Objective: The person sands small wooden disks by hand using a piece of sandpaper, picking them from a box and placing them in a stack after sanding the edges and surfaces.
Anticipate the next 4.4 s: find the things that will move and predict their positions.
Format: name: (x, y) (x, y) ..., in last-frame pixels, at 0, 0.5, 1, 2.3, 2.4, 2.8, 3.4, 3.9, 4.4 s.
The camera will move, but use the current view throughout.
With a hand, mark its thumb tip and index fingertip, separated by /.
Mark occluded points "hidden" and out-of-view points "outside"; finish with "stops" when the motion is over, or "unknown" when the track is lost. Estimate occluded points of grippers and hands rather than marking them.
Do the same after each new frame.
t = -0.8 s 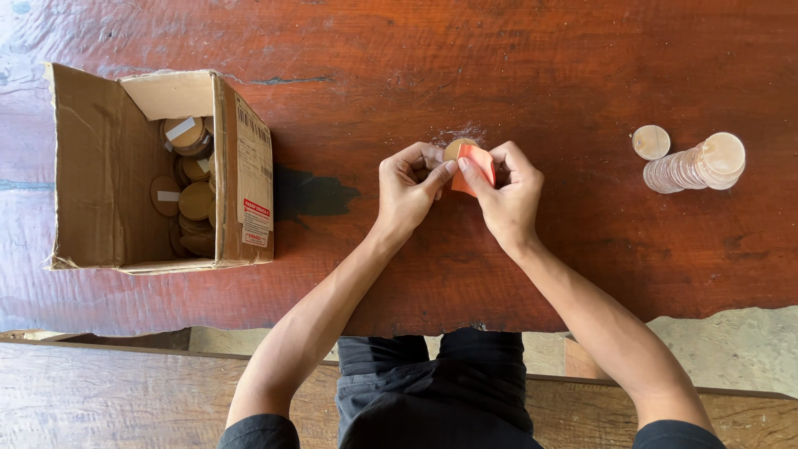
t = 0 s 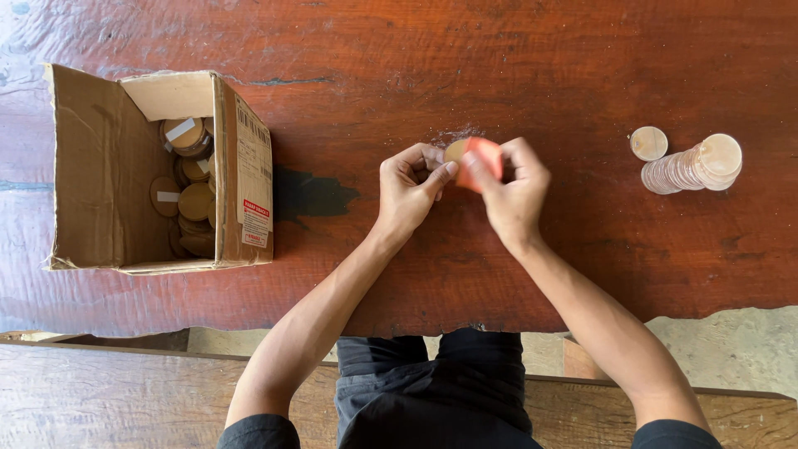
folded orange-red sandpaper: (481, 163) (475, 167) (483, 162) (491, 155) (499, 152) (494, 153) (472, 165) (471, 165) (488, 154)
right hand: (468, 154)/(491, 169) (462, 158)/(483, 173) (470, 156)/(491, 168) (479, 148)/(496, 160) (489, 140)/(506, 154) (484, 143)/(500, 155) (461, 156)/(477, 163) (461, 156)/(477, 163) (480, 146)/(493, 154)

